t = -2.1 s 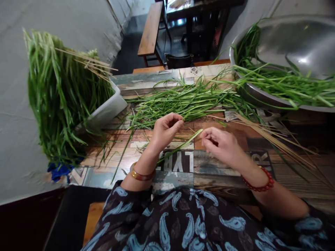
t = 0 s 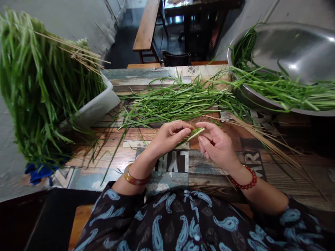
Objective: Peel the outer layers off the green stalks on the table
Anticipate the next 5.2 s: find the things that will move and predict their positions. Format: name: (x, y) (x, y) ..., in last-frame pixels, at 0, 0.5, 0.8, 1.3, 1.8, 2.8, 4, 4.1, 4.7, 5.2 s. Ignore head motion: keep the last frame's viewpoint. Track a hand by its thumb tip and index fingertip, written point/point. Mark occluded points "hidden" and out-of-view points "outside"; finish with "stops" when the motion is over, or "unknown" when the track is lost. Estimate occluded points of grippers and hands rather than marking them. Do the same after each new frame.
small bunch of green stalks: (191, 136) (195, 132) (195, 131) (179, 143) (183, 140) (198, 131) (197, 129) (200, 129) (194, 131) (192, 129)
single green stalk: hidden hidden hidden hidden (189, 98) (196, 124) (196, 129) (200, 126) (190, 118) (191, 118)
thin bamboo skewer: hidden hidden hidden hidden hidden (219, 143) hidden hidden hidden (209, 132)
left hand: (193, 132)/(195, 134) (197, 133)/(196, 142) (200, 134)/(193, 143) (191, 107)/(193, 108) (194, 100)/(189, 101) (196, 128)/(188, 130) (195, 133)/(192, 136) (194, 132)/(190, 135) (186, 120)/(185, 125) (190, 122)/(187, 126)
right hand: (198, 138)/(195, 127) (197, 138)/(194, 129) (195, 136)/(194, 129) (195, 133)/(193, 129) (199, 131)/(197, 127) (208, 126)/(205, 122) (205, 126)/(204, 131) (216, 117)/(213, 123) (215, 128)/(216, 130) (206, 131)/(203, 121)

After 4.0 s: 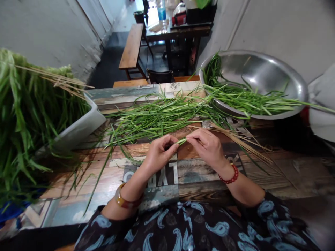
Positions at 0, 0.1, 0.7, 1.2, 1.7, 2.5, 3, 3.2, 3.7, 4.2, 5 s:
small bunch of green stalks: (181, 142) (184, 140) (181, 142) (177, 142) (176, 149) (181, 146) (183, 146) (183, 148) (182, 148) (184, 147) (191, 139)
single green stalk: (180, 141) (183, 138) (174, 131) (174, 132) (170, 131) (183, 131) (185, 130) (184, 131) (184, 131) (183, 132) (190, 138)
thin bamboo skewer: hidden hidden hidden (192, 142) hidden hidden (207, 159) (206, 161) (206, 162) (206, 162) hidden
left hand: (180, 145)/(178, 148) (179, 144)/(176, 147) (170, 134)/(171, 138) (173, 136)/(172, 139) (170, 135)/(170, 138) (182, 134)/(182, 134) (186, 134)/(186, 132) (184, 135)/(185, 133) (184, 135)/(184, 134) (183, 135)/(181, 138) (193, 144)/(192, 149)
right hand: (187, 138)/(187, 143) (196, 129)/(195, 134) (199, 137)/(200, 139) (189, 142)/(186, 133) (189, 146)/(183, 142) (190, 145)/(183, 137) (192, 143)/(184, 135) (191, 144)/(183, 136) (191, 145)/(182, 137) (190, 144)/(183, 138) (191, 142)/(187, 127)

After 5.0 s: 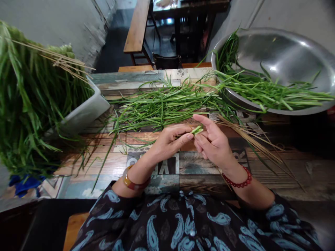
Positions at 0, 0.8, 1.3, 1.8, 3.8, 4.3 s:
small bunch of green stalks: (196, 131) (176, 141) (156, 158) (162, 153) (166, 152) (179, 139)
left hand: (197, 136)/(196, 141) (179, 150)/(180, 146) (156, 128)/(160, 128) (147, 116)/(149, 116) unknown
right hand: (195, 134)/(192, 118) (184, 144)/(180, 148) (179, 148)/(179, 153) (182, 146)/(181, 151) (189, 143)/(187, 147) (187, 140)/(186, 143)

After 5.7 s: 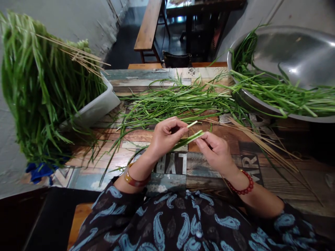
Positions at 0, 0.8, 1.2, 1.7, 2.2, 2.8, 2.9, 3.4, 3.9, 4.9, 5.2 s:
small bunch of green stalks: (186, 142) (191, 139) (192, 136) (189, 130) (173, 144) (182, 138) (183, 138) (183, 139) (181, 140) (187, 137) (183, 138)
single green stalk: (191, 125) (194, 134) hidden hidden hidden hidden hidden hidden hidden hidden hidden
left hand: (189, 128)/(188, 132) (193, 135)/(190, 139) (194, 134)/(191, 141) (194, 135)/(184, 144) (181, 122)/(180, 121) (199, 96)/(202, 98) (201, 94)/(204, 95) (186, 100)/(187, 100) (184, 89)/(186, 90) (197, 92)/(198, 86) (193, 87)/(196, 86)

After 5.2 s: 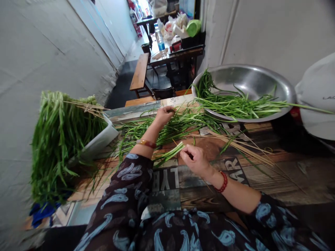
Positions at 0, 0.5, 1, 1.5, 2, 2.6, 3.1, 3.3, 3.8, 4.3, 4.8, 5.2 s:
small bunch of green stalks: (170, 154) (162, 162) (161, 162) (169, 158) (171, 159) (171, 161) (171, 161) (171, 160) (174, 155) (175, 154) (165, 161) (168, 157)
single green stalk: (176, 109) (154, 111) (122, 113) (168, 139) (168, 145) (167, 146) (167, 147) (168, 148) (174, 152) hidden hidden hidden
left hand: (175, 113)/(177, 112) (156, 119)/(159, 114) (124, 126)/(128, 123) (168, 143)/(175, 145) (168, 149)/(172, 150) (167, 150)/(170, 150) (167, 150)/(170, 151) (168, 151)/(170, 153) (173, 156)/(176, 160) (174, 157)/(177, 156) (149, 141)/(151, 142) (169, 129)/(171, 129)
right hand: (183, 152)/(184, 159) (182, 154)/(184, 160) (184, 153)/(186, 160) (182, 154)/(180, 159) (180, 159)/(178, 162) (180, 160)/(176, 164) (180, 160)/(177, 164) (179, 160)/(177, 165) (179, 160)/(178, 164) (180, 156)/(181, 161) (181, 155)/(181, 160) (181, 153)/(181, 158)

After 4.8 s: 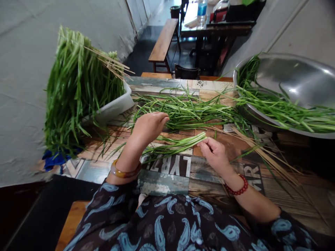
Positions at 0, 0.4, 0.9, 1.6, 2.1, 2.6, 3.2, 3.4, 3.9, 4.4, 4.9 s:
small bunch of green stalks: (181, 145) (185, 142) (186, 141) (187, 142) (191, 142) (192, 142) (192, 143) (192, 142) (195, 141) (197, 139) (198, 138)
single green stalk: hidden hidden hidden (193, 124) (194, 127) (195, 128) (194, 128) (194, 128) (195, 128) (199, 134) hidden
left hand: (168, 119)/(168, 120) (190, 112)/(191, 113) (195, 109)/(195, 108) (192, 125)/(192, 127) (192, 128)/(192, 130) (193, 130)/(191, 133) (192, 129)/(191, 134) (191, 129)/(191, 134) (192, 130)/(191, 135) (197, 135)/(197, 136) (199, 138)/(193, 146)

